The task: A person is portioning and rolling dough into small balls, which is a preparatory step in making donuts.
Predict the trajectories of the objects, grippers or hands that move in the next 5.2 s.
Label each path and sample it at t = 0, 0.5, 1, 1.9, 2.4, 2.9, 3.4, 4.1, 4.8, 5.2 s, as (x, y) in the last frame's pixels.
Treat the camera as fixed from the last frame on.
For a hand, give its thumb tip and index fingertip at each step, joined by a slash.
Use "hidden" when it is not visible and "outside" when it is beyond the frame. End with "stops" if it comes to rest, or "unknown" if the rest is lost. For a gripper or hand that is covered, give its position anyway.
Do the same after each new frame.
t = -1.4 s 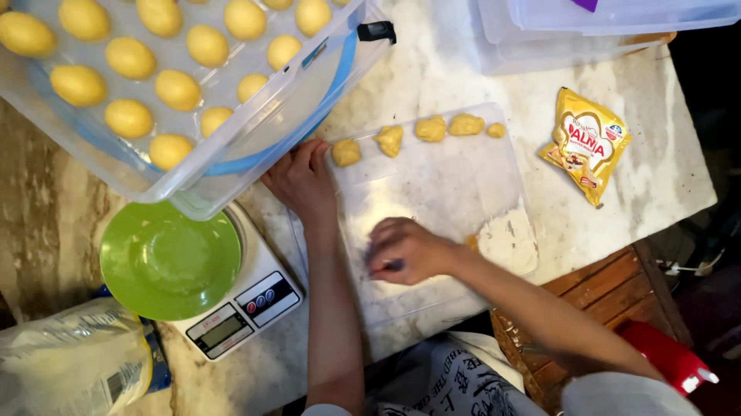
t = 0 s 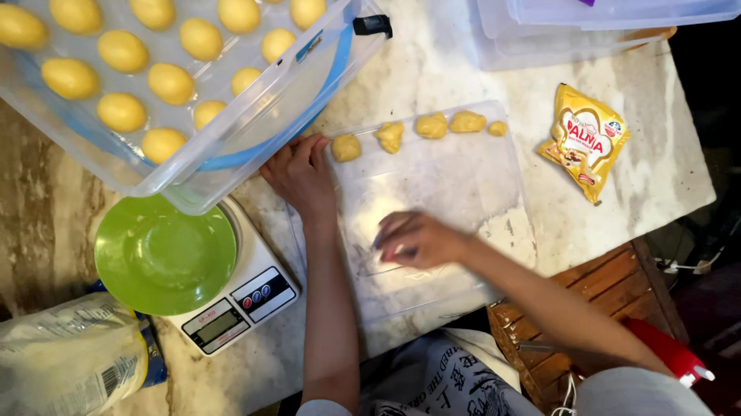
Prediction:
smooth pale yellow dough ball: hidden (389, 197) hidden hidden (394, 243) (397, 272) (445, 349) (487, 392) (489, 415) (493, 406)
left hand: (330, 134)/(319, 136) (330, 134)/(320, 134) (330, 135)/(319, 135) (327, 134)/(315, 134) (324, 155)/(313, 146) (409, 296)/(391, 256) (462, 391)/(445, 326) outside/(486, 348) outside/(483, 373) outside/(503, 390)
right hand: (372, 257)/(373, 252) (366, 212)/(371, 210) (368, 254)/(369, 249) (342, 235)/(341, 217) (395, 265)/(410, 225) (409, 317)/(426, 286) outside/(495, 394) outside outside outside

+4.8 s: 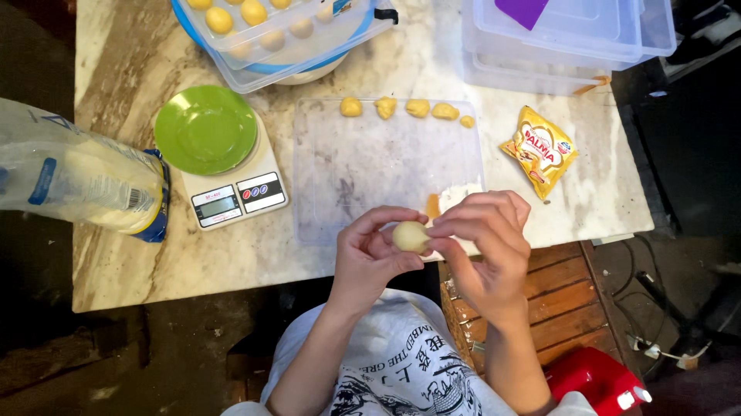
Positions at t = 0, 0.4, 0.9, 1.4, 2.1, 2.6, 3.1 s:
left hand: (426, 262)/(414, 215) (429, 274)/(424, 218) (420, 265)/(431, 225) (423, 264)/(423, 220) (422, 270)/(421, 220) (429, 273)/(424, 221) (439, 259)/(425, 211)
right hand: (427, 239)/(429, 227) (441, 255)/(440, 232) (429, 252)/(431, 244) (437, 238)/(439, 233) (446, 249)/(449, 231) (438, 252)/(442, 234) (427, 242)/(430, 239)

